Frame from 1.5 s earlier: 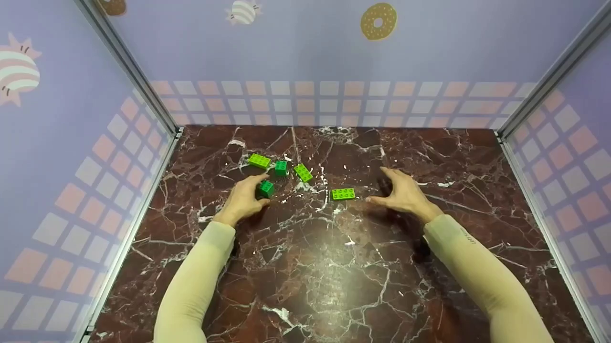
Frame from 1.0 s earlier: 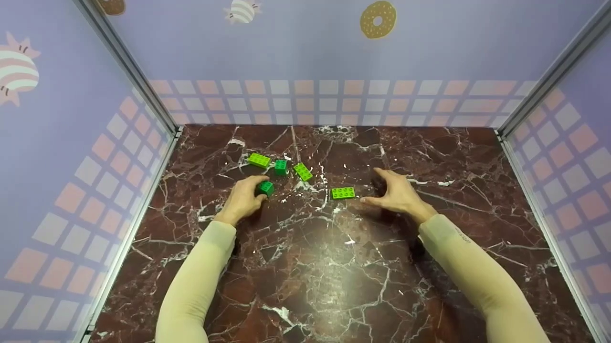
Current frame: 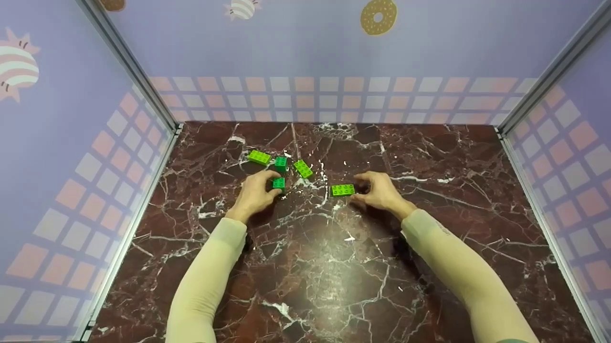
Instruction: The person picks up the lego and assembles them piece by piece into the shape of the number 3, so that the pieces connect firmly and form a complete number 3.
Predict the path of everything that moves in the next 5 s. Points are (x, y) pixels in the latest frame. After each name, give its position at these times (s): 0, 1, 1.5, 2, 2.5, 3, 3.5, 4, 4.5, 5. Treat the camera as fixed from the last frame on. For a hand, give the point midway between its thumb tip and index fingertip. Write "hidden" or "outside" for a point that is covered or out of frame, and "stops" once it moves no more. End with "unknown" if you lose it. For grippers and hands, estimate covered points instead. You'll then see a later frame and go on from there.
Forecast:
dark green square lego brick: (279, 183) (295, 181) (303, 181) (316, 180) (326, 182) (336, 183) (341, 184) (344, 183) stops
left hand: (278, 180) (294, 178) (304, 178) (315, 178) (325, 180) (334, 180) (340, 181) stops

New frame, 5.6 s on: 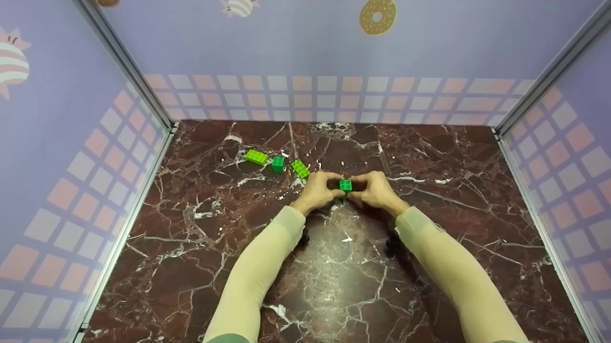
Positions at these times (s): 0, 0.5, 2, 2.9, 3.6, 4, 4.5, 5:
left hand: (341, 183) (341, 183) (337, 180) (300, 154) (271, 147) (261, 150) stops

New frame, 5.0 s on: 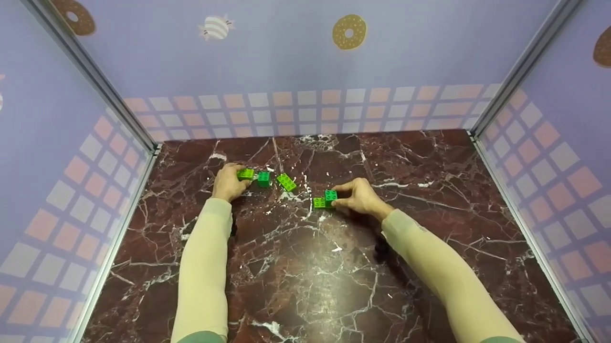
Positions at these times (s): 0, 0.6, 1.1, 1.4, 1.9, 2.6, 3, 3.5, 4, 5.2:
lime green rectangular lego brick: (245, 174) (245, 174) (245, 175) (244, 173) (246, 169) (256, 168) (263, 170) (278, 170) (294, 176) (317, 188)
left hand: (244, 170) (241, 171) (241, 170) (240, 169) (242, 165) (252, 163) (260, 166) (275, 166) (290, 173) (313, 184)

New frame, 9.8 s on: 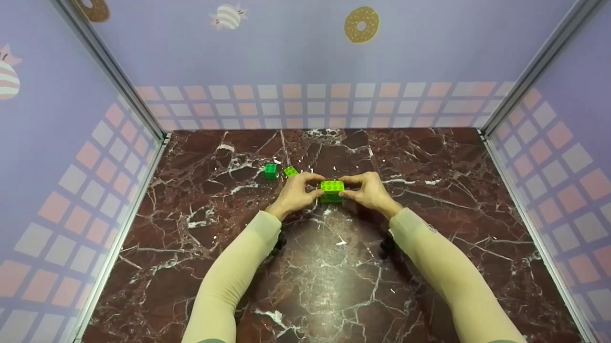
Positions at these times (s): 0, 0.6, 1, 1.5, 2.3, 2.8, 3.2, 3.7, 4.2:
left hand: (321, 182) (310, 177) (303, 173) (289, 166) (273, 163) (269, 164) stops

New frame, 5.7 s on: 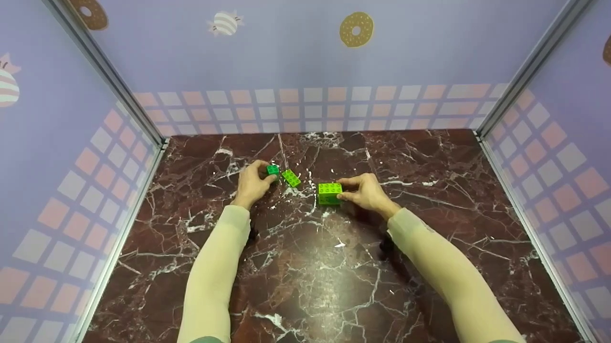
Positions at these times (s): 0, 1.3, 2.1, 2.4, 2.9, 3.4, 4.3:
dark green square lego brick: (273, 171) (288, 170) (301, 169) (308, 170) (315, 171) (325, 173) (337, 177)
left hand: (270, 167) (285, 167) (298, 168) (305, 168) (312, 169) (322, 171) (332, 173)

